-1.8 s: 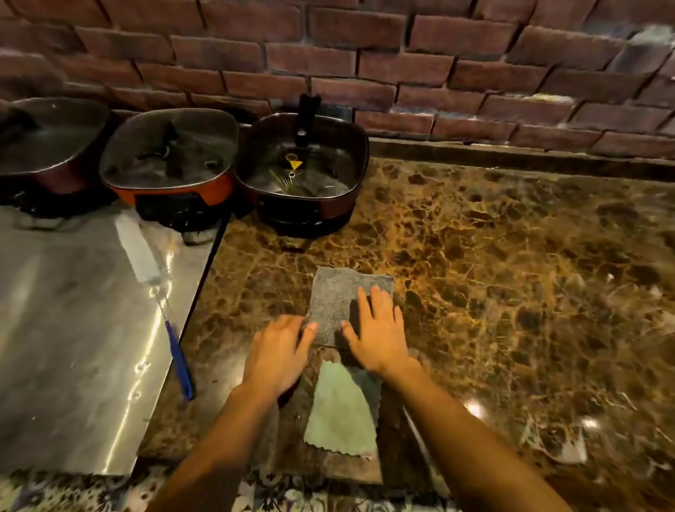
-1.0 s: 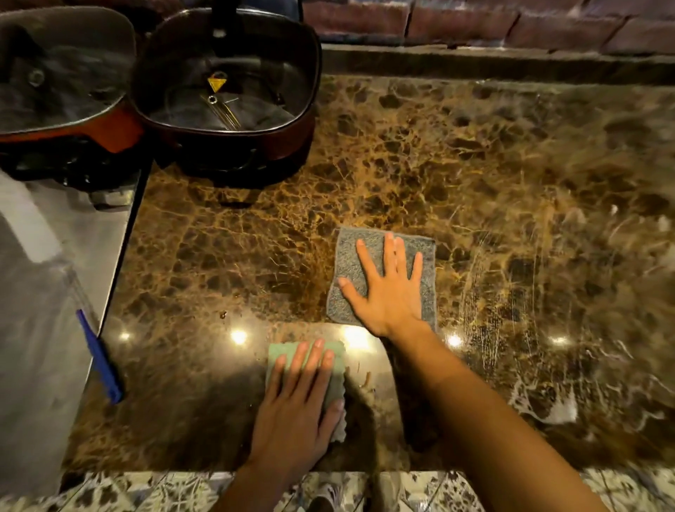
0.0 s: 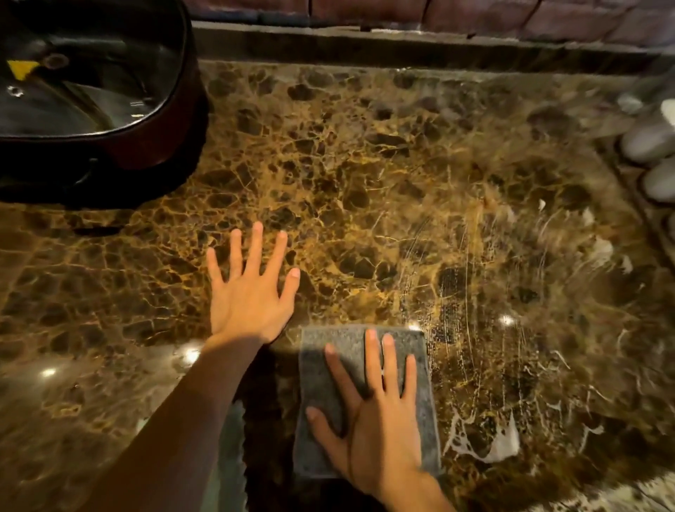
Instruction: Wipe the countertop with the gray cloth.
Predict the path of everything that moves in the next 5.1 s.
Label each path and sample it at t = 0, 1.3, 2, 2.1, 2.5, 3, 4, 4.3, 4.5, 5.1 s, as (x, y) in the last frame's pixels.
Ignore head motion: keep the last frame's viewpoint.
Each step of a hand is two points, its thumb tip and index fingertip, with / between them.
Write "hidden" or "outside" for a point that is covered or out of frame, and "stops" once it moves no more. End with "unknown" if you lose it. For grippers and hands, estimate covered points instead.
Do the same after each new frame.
gray cloth: (366, 400) (394, 461) (403, 221) (409, 252) (430, 472) (436, 229) (467, 405) (467, 243) (474, 223) (493, 451)
left hand: (290, 268)/(276, 232) (299, 272)/(292, 237) (307, 271)/(297, 235) stops
right hand: (310, 408)/(331, 345) (332, 469)/(356, 397) (360, 216)/(378, 186) (363, 251)/(382, 215) (373, 476)/(396, 407) (396, 221)/(417, 193) (414, 398)/(439, 347) (428, 231)/(451, 205) (434, 206)/(459, 186) (437, 446)/(460, 390)

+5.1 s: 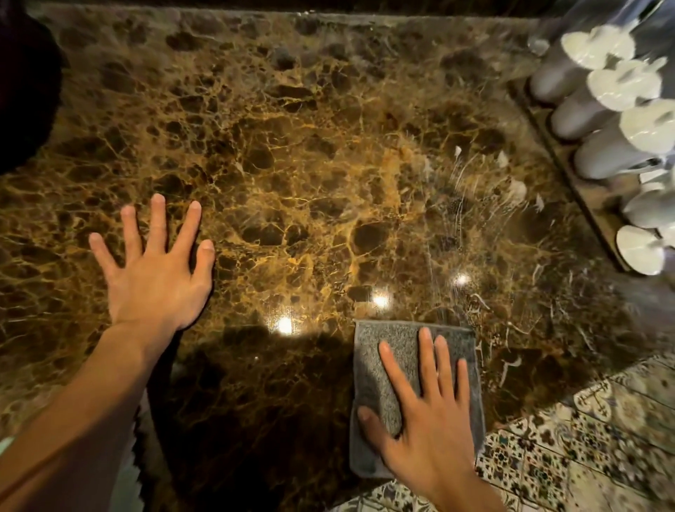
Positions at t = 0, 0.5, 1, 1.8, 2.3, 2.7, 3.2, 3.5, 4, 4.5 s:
gray cloth: (417, 399) (416, 185) (426, 258) (449, 255) (443, 181) (444, 166) (450, 276) (448, 389) (450, 239) (454, 155)
left hand: (203, 241)/(188, 203) (203, 241)/(189, 204) (204, 240)/(189, 203) (311, 224)/(297, 186) (359, 223)/(347, 189) stops
right hand: (362, 405)/(384, 345) (371, 180)/(395, 151) (382, 258)/(404, 216) (405, 247)/(430, 210) (402, 171)/(422, 143) (403, 157)/(422, 130) (402, 275)/(423, 228) (393, 398)/(416, 336) (407, 233)/(426, 195) (414, 147)/(430, 122)

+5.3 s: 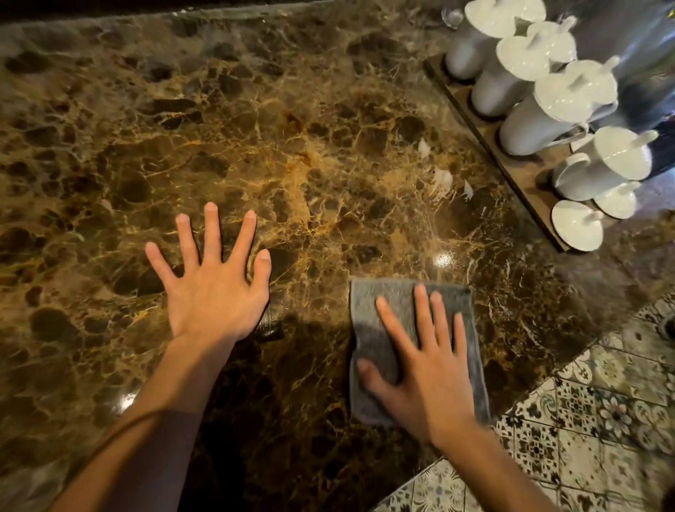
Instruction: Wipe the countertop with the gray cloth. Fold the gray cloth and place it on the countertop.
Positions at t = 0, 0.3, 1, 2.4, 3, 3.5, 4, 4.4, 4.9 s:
gray cloth: (416, 350) (410, 189) (440, 269) (466, 220) (486, 273) (501, 291) (512, 320) (522, 327) (360, 460)
right hand: (361, 361)/(383, 298) (367, 188)/(384, 152) (395, 274)/(410, 225) (425, 222)/(440, 186) (447, 270)/(464, 228) (463, 292)/(480, 250) (476, 318)/(499, 273) (485, 320)/(515, 289) (317, 469)/(369, 430)

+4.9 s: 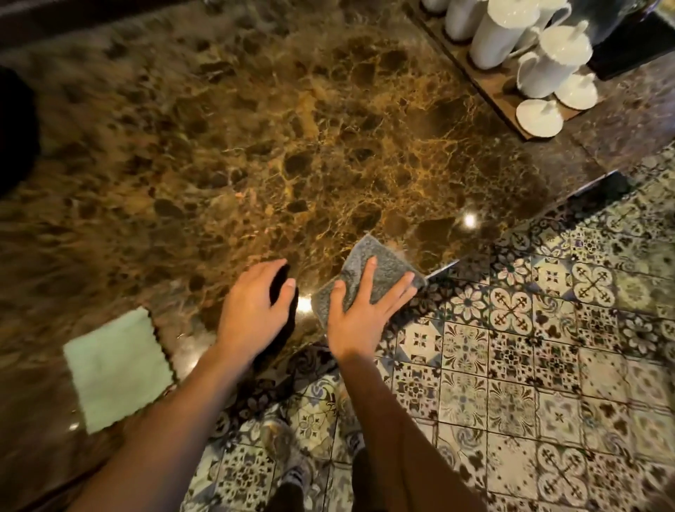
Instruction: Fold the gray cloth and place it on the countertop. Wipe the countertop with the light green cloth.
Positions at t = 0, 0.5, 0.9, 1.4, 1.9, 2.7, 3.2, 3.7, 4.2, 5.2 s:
gray cloth: (368, 284) (323, 308) (317, 307) (198, 247) (51, 191) (86, 266) stops
light green cloth: (118, 368) (118, 368) (118, 368) (118, 368) (118, 368) (118, 368) (121, 368) (194, 329) (234, 306) (189, 106)
left hand: (290, 281)/(281, 262) (291, 328)/(275, 310) (258, 315)/(255, 314) (101, 252)/(98, 249) outside (11, 349)/(23, 335) (89, 346)/(75, 335) (164, 322)/(161, 307) (153, 222)/(136, 199) (166, 204)/(160, 181)
right hand: (338, 283)/(372, 262) (330, 305)/(336, 276) (327, 265)/(317, 250) (208, 178)/(206, 174) (36, 113)/(41, 107) (135, 288)/(136, 289) (127, 337)/(128, 312) (198, 307)/(191, 284) (191, 316)/(212, 280) (164, 98)/(169, 76)

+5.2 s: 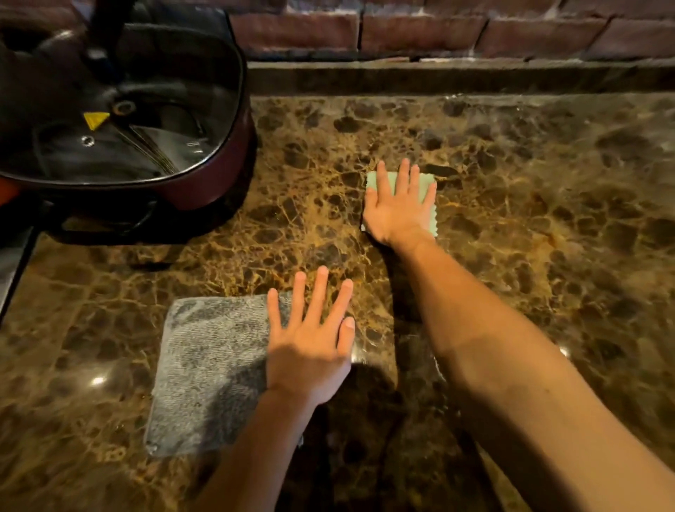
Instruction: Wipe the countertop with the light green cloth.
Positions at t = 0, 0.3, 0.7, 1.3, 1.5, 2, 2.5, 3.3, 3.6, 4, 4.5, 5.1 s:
light green cloth: (400, 205) (421, 314) outside (454, 379) (445, 266) (457, 337) (478, 464) (501, 399) outside (501, 263) (516, 340) (532, 470)
left hand: (344, 319)/(344, 284) (346, 316)/(341, 277) (355, 314)/(346, 275) (383, 321)/(376, 279) (383, 320)/(378, 278) (385, 321)/(379, 280) (383, 319)/(377, 280) (385, 320)/(380, 279) (386, 321)/(379, 280) (387, 320)/(379, 278) (387, 320)/(380, 279) (447, 324)/(439, 283)
right hand: (375, 188)/(386, 164) (390, 296)/(401, 261) outside/(435, 456) (423, 357)/(436, 316) (422, 246)/(437, 218) (429, 320)/(437, 281) (439, 439)/(445, 386) (470, 380)/(477, 333) outside/(476, 472) (477, 245)/(485, 218) (487, 320)/(494, 282) (495, 440)/(499, 389)

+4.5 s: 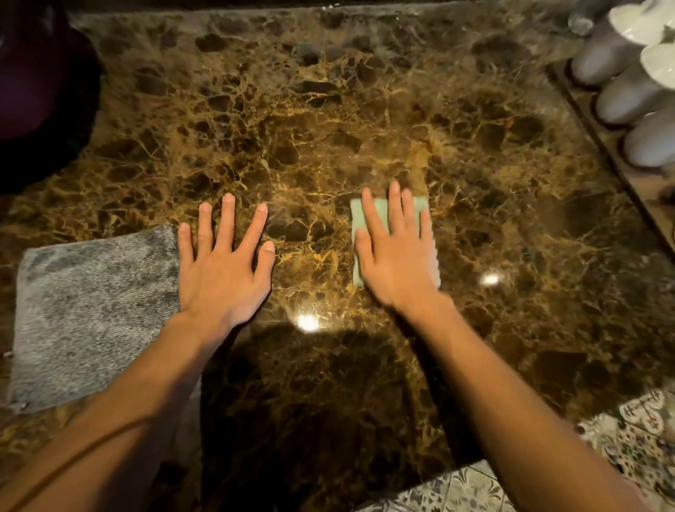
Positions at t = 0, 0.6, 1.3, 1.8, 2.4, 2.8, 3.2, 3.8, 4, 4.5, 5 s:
light green cloth: (394, 242) (411, 352) (406, 143) (435, 393) (430, 216) (429, 153) (451, 348) (459, 189) (464, 151) (478, 359) (475, 239)
left hand: (265, 242)/(257, 203) (326, 236)/(319, 199) stops
right hand: (364, 227)/(372, 191) (375, 332)/(379, 288) (379, 130)/(388, 107) (398, 374)/(407, 327) (404, 197)/(412, 169) (403, 139)/(414, 117) (416, 330)/(427, 288) (434, 170)/(446, 147) (440, 135)/(453, 117) (440, 341)/(452, 297) (451, 217)/(461, 192)

